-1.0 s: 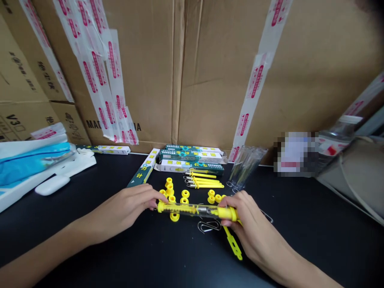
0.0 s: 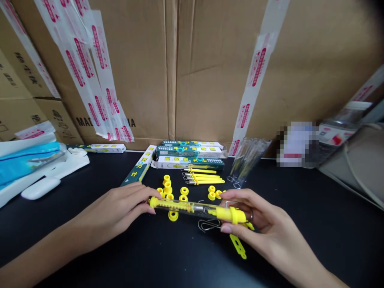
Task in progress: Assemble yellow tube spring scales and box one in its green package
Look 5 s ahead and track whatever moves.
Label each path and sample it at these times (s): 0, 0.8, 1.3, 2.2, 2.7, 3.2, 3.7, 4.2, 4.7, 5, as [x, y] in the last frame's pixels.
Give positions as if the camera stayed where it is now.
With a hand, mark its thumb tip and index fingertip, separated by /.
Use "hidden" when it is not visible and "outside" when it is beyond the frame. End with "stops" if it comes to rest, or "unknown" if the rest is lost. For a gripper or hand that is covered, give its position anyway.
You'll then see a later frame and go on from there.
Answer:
yellow tube spring scale: [198, 210] [212, 213] [216, 213] [221, 221] [220, 230] [231, 230] [238, 243] [235, 243] [232, 242] [232, 242]
green and white package box: [190, 149] [190, 149] [190, 149] [190, 149] [190, 151] [180, 114] [177, 173] [182, 173] [175, 175] [173, 166]
left hand: [150, 204]/[160, 201] [168, 231]/[176, 224] [171, 233]/[180, 221] [183, 155]/[181, 144] [168, 150]/[169, 143] [172, 145]/[172, 151] [173, 181]/[183, 181] [192, 200]/[204, 194] [191, 211]/[203, 199] [184, 212]/[194, 193]
right hand: [219, 223]/[220, 201] [243, 199]/[215, 195] [236, 203]/[208, 199] [230, 197]/[214, 199] [228, 202]/[213, 205] [235, 198]/[222, 204] [232, 210]/[225, 221] [230, 212]/[224, 226] [230, 212]/[221, 224] [233, 207]/[213, 216]

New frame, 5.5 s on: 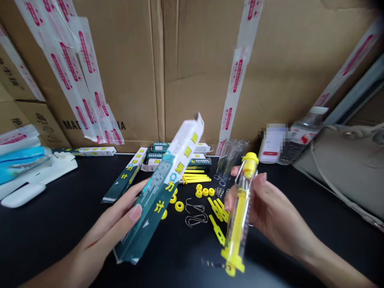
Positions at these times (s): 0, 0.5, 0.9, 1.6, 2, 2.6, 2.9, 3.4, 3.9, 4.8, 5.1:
yellow tube spring scale: [241, 210] [245, 171] [258, 164] [255, 167] [248, 171] [253, 169] [249, 172] [253, 169] [250, 174] [261, 167] [270, 166]
green and white package box: [162, 189] [150, 189] [165, 189] [152, 192] [153, 197] [153, 191] [153, 193] [155, 203] [154, 199] stops
left hand: [146, 197]/[153, 181] [129, 195]/[137, 185] [134, 194]/[143, 182] [116, 195]/[133, 187] [118, 199]/[137, 191] [121, 193]/[135, 186] [121, 197]/[135, 187] [115, 203]/[136, 195] [113, 200]/[133, 191] [114, 200]/[135, 193] [117, 199]/[134, 192]
right hand: [252, 172]/[229, 175] [244, 167]/[242, 160] [258, 156]/[249, 161] [257, 159]/[245, 166] [250, 163]/[238, 169] [255, 164]/[244, 172] [252, 165]/[240, 172] [256, 163]/[245, 169] [255, 164]/[240, 174] [247, 172]/[248, 168] [250, 168]/[254, 167]

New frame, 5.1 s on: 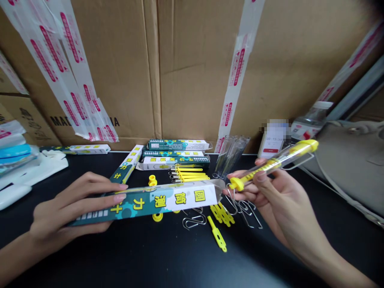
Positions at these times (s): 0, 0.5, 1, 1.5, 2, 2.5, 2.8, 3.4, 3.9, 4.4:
yellow tube spring scale: [274, 165] [295, 167] [288, 169] [281, 170] [280, 172] [276, 172] [269, 172] [261, 173] [270, 174] [273, 181]
green and white package box: [147, 202] [150, 205] [152, 205] [159, 211] [156, 204] [150, 199] stops
left hand: [105, 203]/[123, 196] [112, 205]/[131, 198] [120, 206]/[137, 197] [121, 215]/[140, 204] [123, 210]/[137, 201] [115, 202]/[131, 196] [114, 208]/[131, 199] [116, 205]/[134, 198] [116, 206]/[133, 198] [123, 207]/[131, 189]
right hand: [252, 168]/[255, 166] [262, 165]/[268, 165] [263, 165]/[264, 167] [256, 167]/[257, 168] [250, 168]/[255, 169] [243, 171]/[252, 171] [240, 176]/[245, 172] [236, 174]/[239, 174] [237, 180]/[246, 175] [240, 182]/[247, 184]

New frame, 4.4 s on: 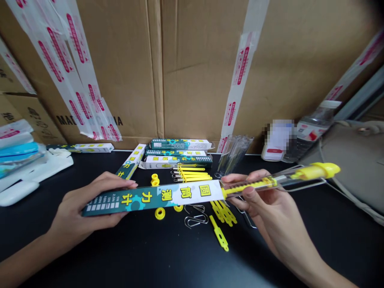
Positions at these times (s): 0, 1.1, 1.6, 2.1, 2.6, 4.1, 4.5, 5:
yellow tube spring scale: [277, 181] [244, 180] [220, 181] [228, 192] [222, 186] [223, 192] [222, 196] [213, 189]
green and white package box: [154, 198] [153, 194] [146, 185] [149, 192] [150, 190] [152, 193] [151, 195] [149, 191]
left hand: [126, 204]/[134, 187] [127, 195]/[130, 183] [124, 187]/[125, 178] [127, 192]/[128, 182] [128, 192]/[129, 181] [127, 196]/[128, 185] [126, 197]/[129, 184] [127, 194]/[128, 182]
right hand: [243, 182]/[249, 184] [240, 177]/[240, 160] [245, 172]/[238, 174] [221, 195]/[218, 187] [228, 187]/[219, 174] [222, 194]/[226, 192] [220, 199]/[229, 202] [220, 190]/[216, 178]

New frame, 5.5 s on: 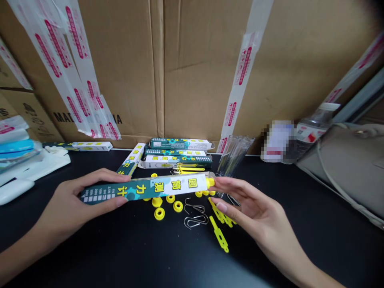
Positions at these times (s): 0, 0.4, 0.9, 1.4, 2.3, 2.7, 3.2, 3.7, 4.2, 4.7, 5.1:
green and white package box: [146, 187] [149, 192] [147, 190] [153, 201] [153, 198] [153, 198] [152, 201] [149, 199] [129, 160] [108, 152] [106, 159]
left hand: [127, 199]/[125, 182] [126, 207]/[121, 193] [130, 198]/[128, 183] [133, 205]/[132, 189] [133, 204]/[132, 189] [132, 205]/[130, 190] [134, 209]/[134, 193] [134, 214]/[133, 193] [118, 174]/[111, 160] [102, 159]/[91, 159] [98, 165]/[87, 165]
right hand: [218, 201]/[219, 182] [222, 196]/[220, 183] [221, 192]/[218, 177] [217, 193]/[217, 180] [223, 204]/[215, 186] [221, 192]/[215, 179] [216, 198]/[214, 189] [217, 209]/[210, 183] [222, 217]/[215, 182] [221, 229]/[207, 207] [222, 233]/[210, 219]

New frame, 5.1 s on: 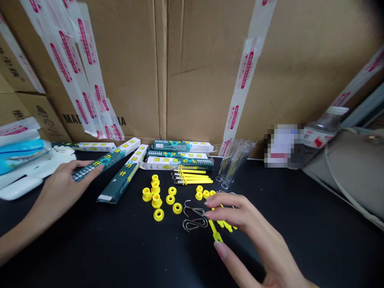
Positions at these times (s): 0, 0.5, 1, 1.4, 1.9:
green and white package box: [109, 159] [117, 169] stops
left hand: [102, 164]/[91, 165] [112, 169]/[108, 167] [124, 181]/[122, 158] [118, 214]/[128, 172] [121, 198]/[131, 178]
right hand: [220, 237]/[207, 221] [220, 236]/[205, 219] [220, 242]/[200, 240] [220, 243]/[198, 244] [218, 243]/[196, 247]

